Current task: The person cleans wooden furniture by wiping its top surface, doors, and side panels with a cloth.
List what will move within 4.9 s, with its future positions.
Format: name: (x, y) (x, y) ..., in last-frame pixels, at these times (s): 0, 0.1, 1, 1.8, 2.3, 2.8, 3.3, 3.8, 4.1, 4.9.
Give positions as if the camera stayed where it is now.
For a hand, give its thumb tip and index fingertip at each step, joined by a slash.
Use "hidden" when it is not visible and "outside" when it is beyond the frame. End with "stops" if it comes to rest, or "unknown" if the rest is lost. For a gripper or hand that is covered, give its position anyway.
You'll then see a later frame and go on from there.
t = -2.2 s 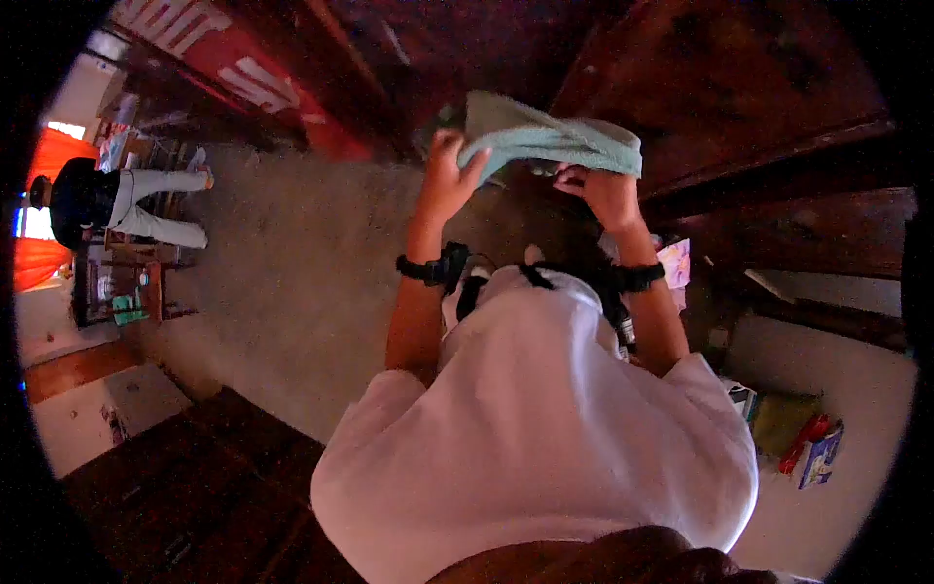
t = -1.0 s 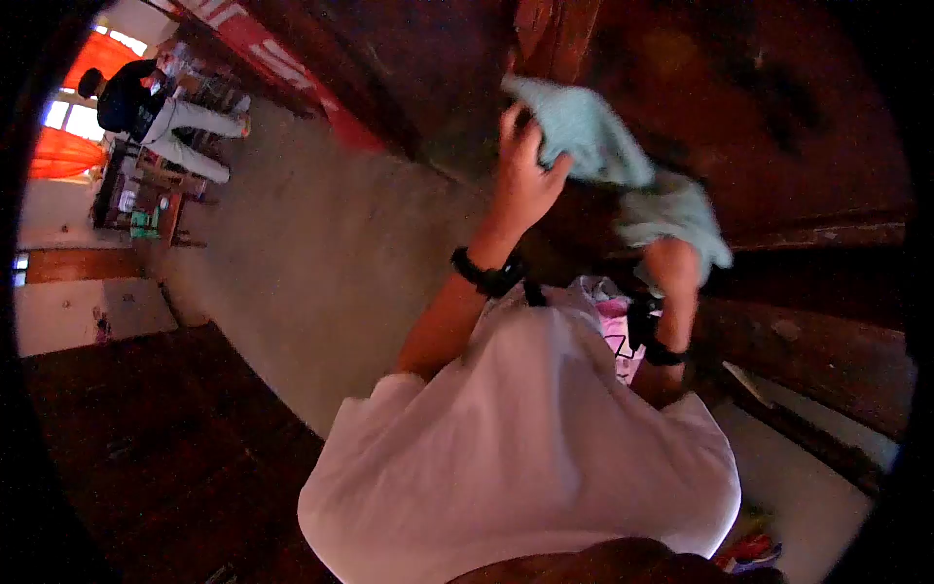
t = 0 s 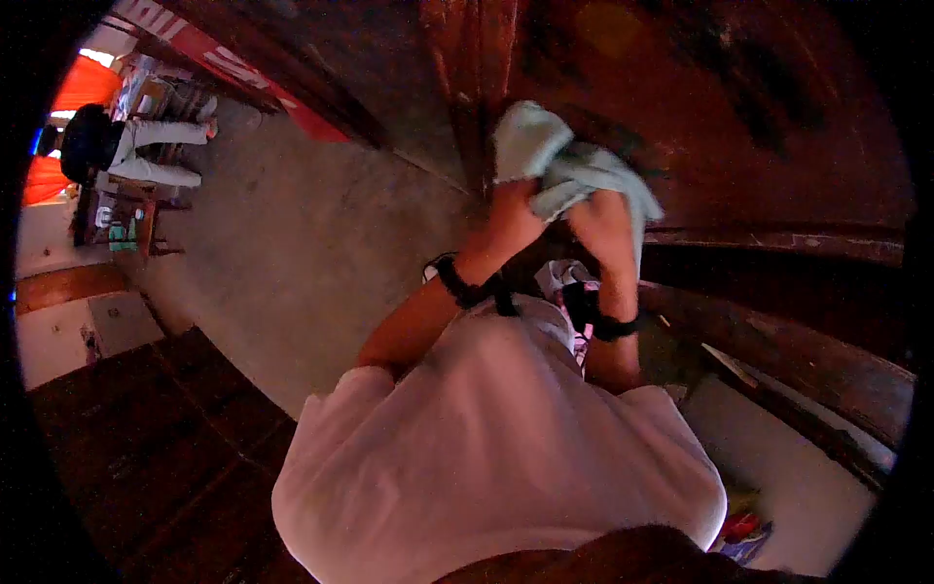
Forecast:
light green cleaning cloth: (569, 164) (538, 179) (675, 289) (581, 172) (600, 114) (569, 146) (573, 98) (749, 170) (671, 208) hidden
left hand: (569, 188)/(573, 146) (548, 198)/(531, 151) (641, 304)/(674, 286) (541, 129)/(512, 87) (544, 43)/outside (517, 81)/(495, 31) (516, 44)/outside (685, 111)/(694, 63) (625, 139)/(639, 148) unknown
right hand: (568, 193)/(565, 174) (540, 215)/(537, 195) (569, 328)/(574, 309) (558, 232)/(563, 206) (580, 195)/(585, 167) (555, 199)/(557, 163) (573, 196)/(575, 152) (692, 200)/(723, 170) (663, 240)/(672, 215) (790, 127)/(820, 119)

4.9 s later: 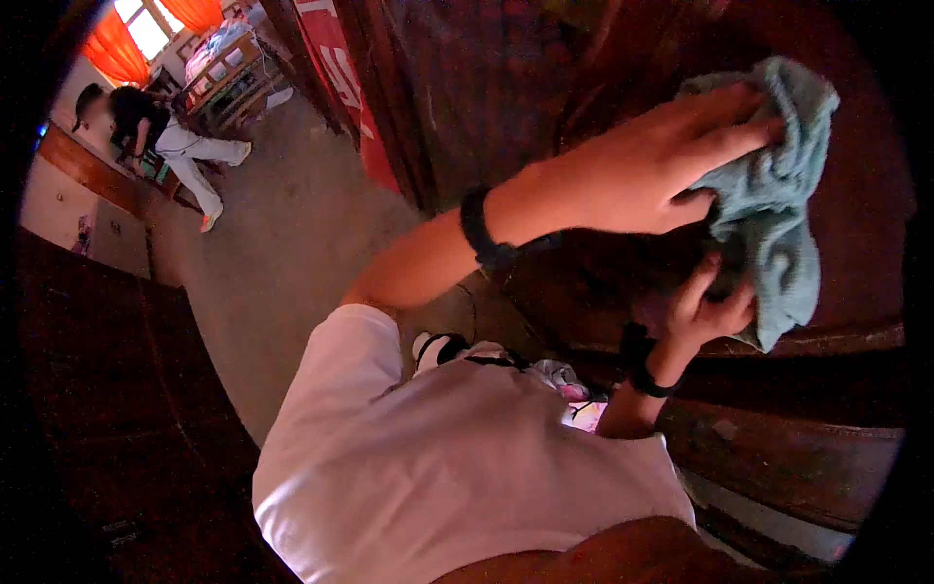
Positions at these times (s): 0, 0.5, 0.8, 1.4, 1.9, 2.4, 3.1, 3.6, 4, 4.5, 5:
light green cleaning cloth: (766, 197) (628, 185) (587, 128) (594, 136) (526, 99) (513, 118) (490, 101) (515, 105) (507, 154) (445, 125) (371, 87)
left hand: (712, 201)/(778, 139) (561, 212)/(573, 156) (521, 216)/(530, 175) (562, 183)/(574, 137) (502, 114)/(504, 88) (488, 156)/(487, 120) (461, 118)/(462, 116) (513, 144)/(498, 107) (486, 186)/(479, 153) (429, 165)/(420, 133) (364, 98)/(337, 59)
right hand: (708, 255)/(739, 250) (616, 217)/(638, 197) (567, 157)/(598, 141) (585, 169)/(623, 154) (527, 120)/(550, 109) (510, 142)/(519, 125) (498, 95)/(498, 91) (504, 107)/(506, 97) (491, 161)/(497, 150) (429, 138)/(436, 128) (385, 144)/(388, 133)

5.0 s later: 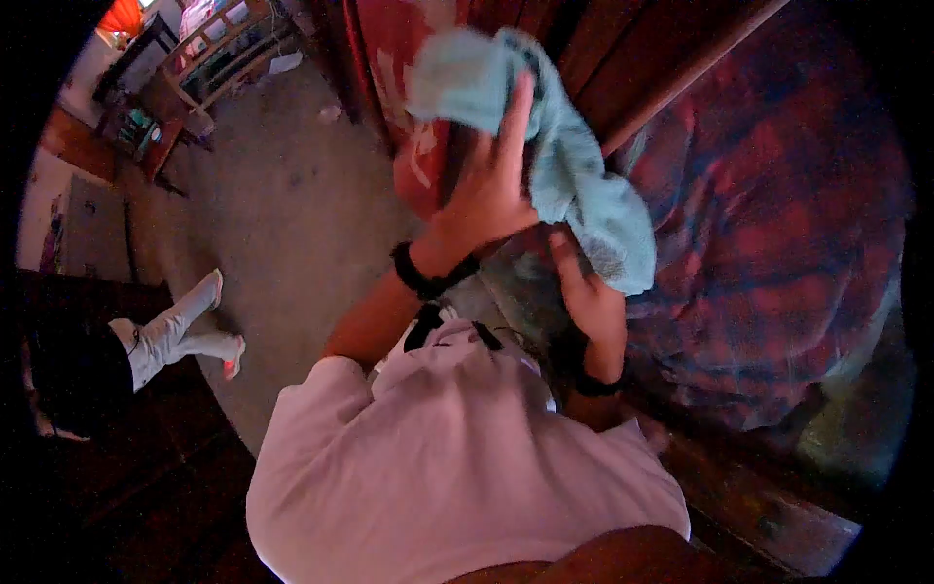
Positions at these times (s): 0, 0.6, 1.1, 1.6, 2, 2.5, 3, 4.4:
light green cleaning cloth: (555, 146) (554, 213) (566, 201) (579, 215) (617, 169) (531, 237) (559, 221) (436, 41)
left hand: (544, 169)/(526, 79) (524, 221)/(535, 144) (505, 205)/(553, 160) (502, 215)/(518, 141) (519, 181)/(542, 96) (484, 220)/(495, 174) (504, 223)/(507, 199) (430, 59)/(433, 15)
right hand: (549, 246)/(553, 227) (551, 265)/(557, 249) (555, 219)/(567, 194) (544, 216)/(565, 199) (562, 172)/(604, 149) (520, 238)/(540, 222) (568, 228)/(586, 221) (409, 65)/(444, 40)

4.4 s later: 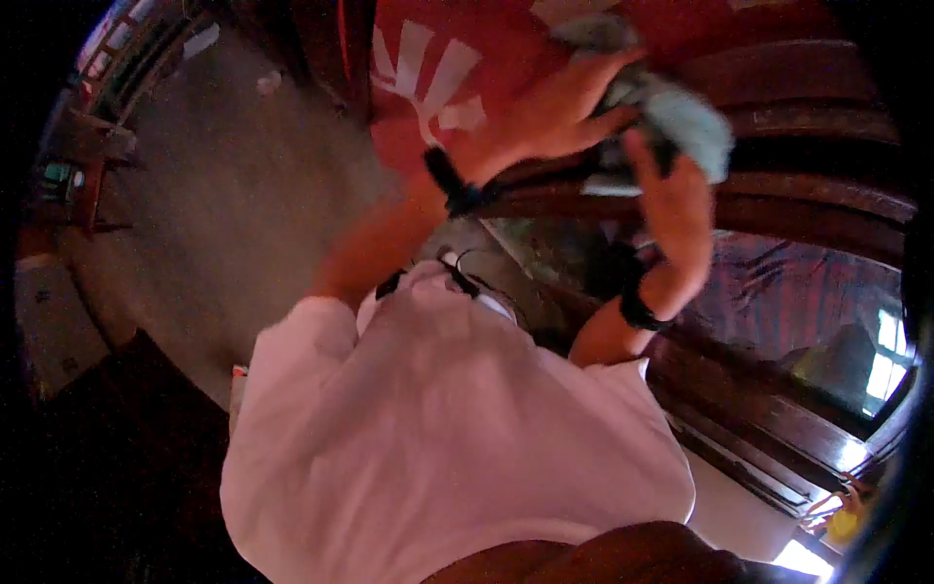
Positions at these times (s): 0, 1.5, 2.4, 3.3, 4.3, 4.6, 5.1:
light green cleaning cloth: (657, 109) (572, 148) (541, 163) (542, 161) (599, 158) (583, 162) (600, 147)
left hand: (634, 118)/(639, 56) (574, 151)/(590, 113) (544, 153)/(553, 115) (552, 153)/(563, 107) (602, 134)/(614, 77) (587, 146)/(608, 98) (572, 135)/(601, 102)
right hand: (634, 138)/(661, 109) (559, 177)/(565, 161) (507, 185)/(523, 175) (490, 189)/(524, 180) (594, 176)/(625, 176) (587, 174)/(608, 176) (624, 156)/(647, 155)

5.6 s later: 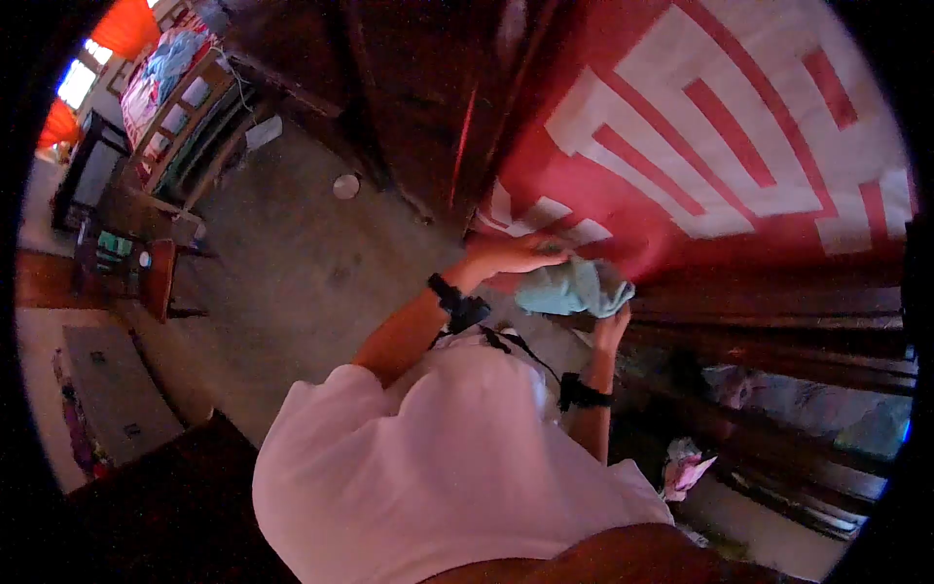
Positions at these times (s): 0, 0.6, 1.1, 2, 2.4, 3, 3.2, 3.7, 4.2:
light green cleaning cloth: (575, 286) (504, 120) (497, 45) (492, 56) (521, 19) (522, 27) (500, 92) (488, 89) (464, 22)
left hand: (572, 263)/(571, 252) (463, 153)/(448, 90) (474, 89)/(493, 27) (456, 75)/(476, 35) (478, 15)/outside (478, 29)/outside (465, 91)/(495, 54) (442, 113)/(472, 72) (399, 74)/(422, 45)
right hand: (607, 296)/(612, 279) (549, 141)/(556, 119) (512, 76)/(524, 52) (505, 73)/(527, 58) (512, 52)/(551, 43) (508, 60)/(544, 46) (491, 107)/(519, 102) (477, 101)/(511, 88) outside

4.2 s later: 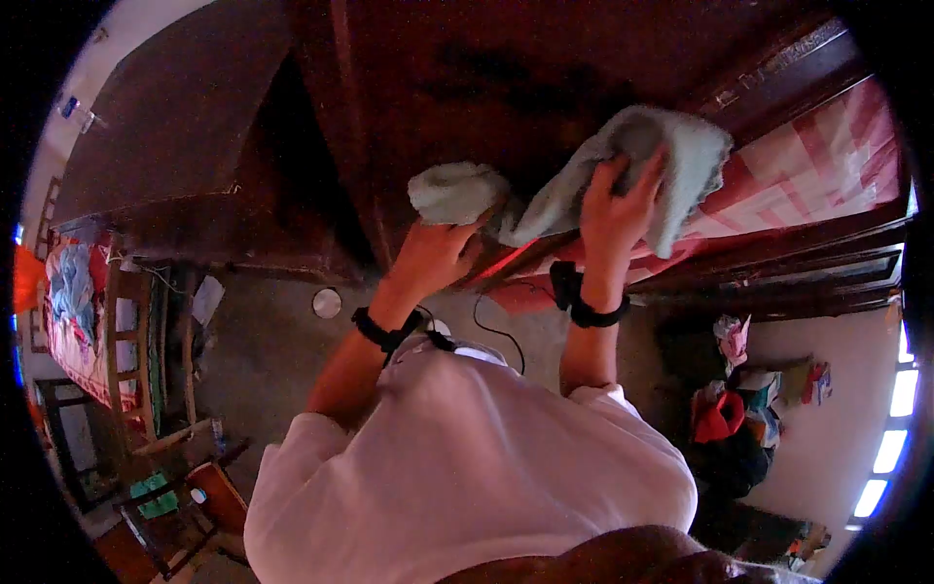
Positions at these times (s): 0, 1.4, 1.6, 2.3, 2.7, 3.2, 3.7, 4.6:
light green cleaning cloth: (572, 182) (528, 155) (473, 227) (405, 208) (431, 201) (376, 220) (388, 175) (421, 154)
left hand: (473, 240)/(493, 202) (478, 182)/(508, 148) (426, 225)/(443, 180) (423, 258)/(414, 233) (385, 243)/(373, 199) (371, 230)/(348, 205) (351, 119)/(295, 78) (367, 192)/(328, 149)
right hand: (615, 159)/(656, 135) (545, 197)/(573, 169) (519, 232)/(536, 212) (417, 225)/(411, 204) (451, 173)/(463, 132) (405, 224)/(386, 210) (486, 248)/(472, 226) (480, 159)/(473, 132)

